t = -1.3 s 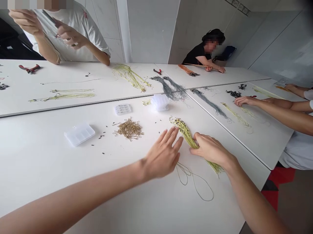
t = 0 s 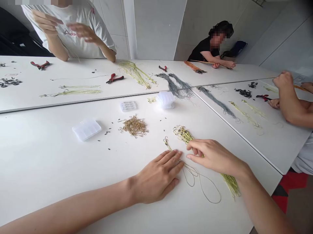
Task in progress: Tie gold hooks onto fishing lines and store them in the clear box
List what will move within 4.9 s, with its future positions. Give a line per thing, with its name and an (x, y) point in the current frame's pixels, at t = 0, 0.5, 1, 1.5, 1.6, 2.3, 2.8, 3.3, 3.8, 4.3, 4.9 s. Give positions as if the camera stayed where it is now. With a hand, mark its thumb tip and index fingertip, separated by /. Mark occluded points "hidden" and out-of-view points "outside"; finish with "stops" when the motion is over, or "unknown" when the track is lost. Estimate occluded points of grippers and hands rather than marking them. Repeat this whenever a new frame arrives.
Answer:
bundle of yellow-green fishing lines: (201, 150) (191, 142) stops
looped fishing line with hooks: (193, 171) (185, 172) (184, 168) (185, 168) (185, 169) (185, 166) stops
left hand: (178, 181)/(186, 164) (167, 163)/(175, 157) (163, 157)/(165, 157) (164, 154)/(168, 153) (165, 147)/(167, 148) (166, 142)/(172, 139) (167, 139)/(172, 140) (163, 135)/(166, 134) (164, 135)/(165, 133) unknown
right hand: (191, 154)/(193, 155) (183, 163)/(194, 167) (182, 160)/(191, 164) (178, 154)/(180, 158) (176, 154)/(179, 158) (179, 152)/(180, 155) (182, 152)/(183, 155) (184, 154)/(185, 158) (188, 160)/(192, 163) (189, 158)/(195, 163) (188, 150)/(194, 157)

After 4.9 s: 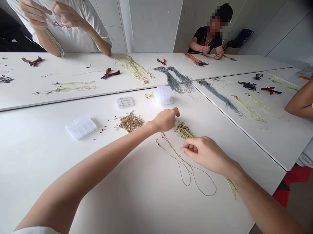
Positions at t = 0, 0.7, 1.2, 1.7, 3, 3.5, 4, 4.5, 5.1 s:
single yellow-green hooked line: (177, 122) (193, 112) (187, 101) (174, 98) (162, 108) (162, 106) (158, 116) (157, 119) (157, 120)
left hand: (173, 120)/(178, 117) (200, 92)/(201, 86) (193, 70)/(190, 62) (169, 68)/(165, 62) (161, 82)/(157, 75) (155, 77)/(151, 69) (166, 93)/(161, 87) (166, 99)/(164, 92) (164, 100)/(166, 95)
right hand: (186, 149)/(192, 155) (192, 130)/(185, 123) (188, 133)/(185, 132) (186, 138)/(182, 136) (190, 134)/(186, 131) (191, 134)/(187, 132) (192, 133)/(187, 131) (192, 134)/(187, 130) (192, 133)/(188, 125)

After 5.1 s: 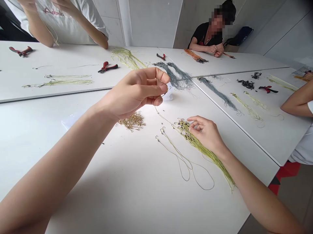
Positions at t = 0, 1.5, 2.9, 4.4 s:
single yellow-green hooked line: (158, 114) (157, 110) (156, 103) (155, 107)
left hand: (166, 93)/(168, 88) (158, 87)/(162, 89) (168, 124)/(174, 125) (173, 134)/(171, 137)
right hand: (192, 129)/(188, 122) (192, 127)/(187, 124) (192, 128)/(189, 128) (191, 139)/(190, 141)

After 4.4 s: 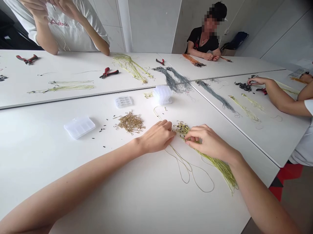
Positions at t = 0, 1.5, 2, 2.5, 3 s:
left hand: (172, 137)/(171, 140) (162, 127)/(169, 129) (162, 126)/(165, 129) (163, 126)/(166, 129) (164, 125)/(167, 127)
right hand: (190, 141)/(189, 143) (185, 137)/(181, 138) (176, 136)/(174, 141) (176, 135)/(172, 140) (173, 136)/(173, 140)

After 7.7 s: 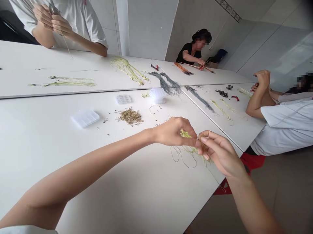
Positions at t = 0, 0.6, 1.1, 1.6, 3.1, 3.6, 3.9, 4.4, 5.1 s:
single yellow-green hooked line: (208, 166) (171, 152) (161, 162) (161, 164) (167, 169) stops
left hand: (198, 144)/(200, 143) (155, 129)/(156, 133) (148, 128)/(150, 132) (152, 133)/(153, 133) (174, 129)/(172, 131) (174, 121)/(172, 124) (174, 121)/(172, 124) (173, 122)/(173, 124) (173, 126)/(175, 127)
right hand: (202, 137)/(201, 143) (184, 168)/(179, 168) (173, 180)/(168, 178) (173, 182)/(169, 184) (180, 134)/(180, 134) (179, 133)/(179, 134) (179, 130)/(179, 132) (177, 130)/(177, 132) (179, 129)/(179, 132)

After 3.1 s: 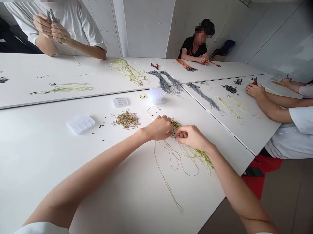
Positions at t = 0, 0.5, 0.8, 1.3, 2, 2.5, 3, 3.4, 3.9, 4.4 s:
left hand: (171, 133)/(170, 136) (172, 125)/(170, 128) (172, 125)/(170, 128) (170, 126)/(171, 127) (171, 130)/(173, 131) (170, 131)/(172, 133) stops

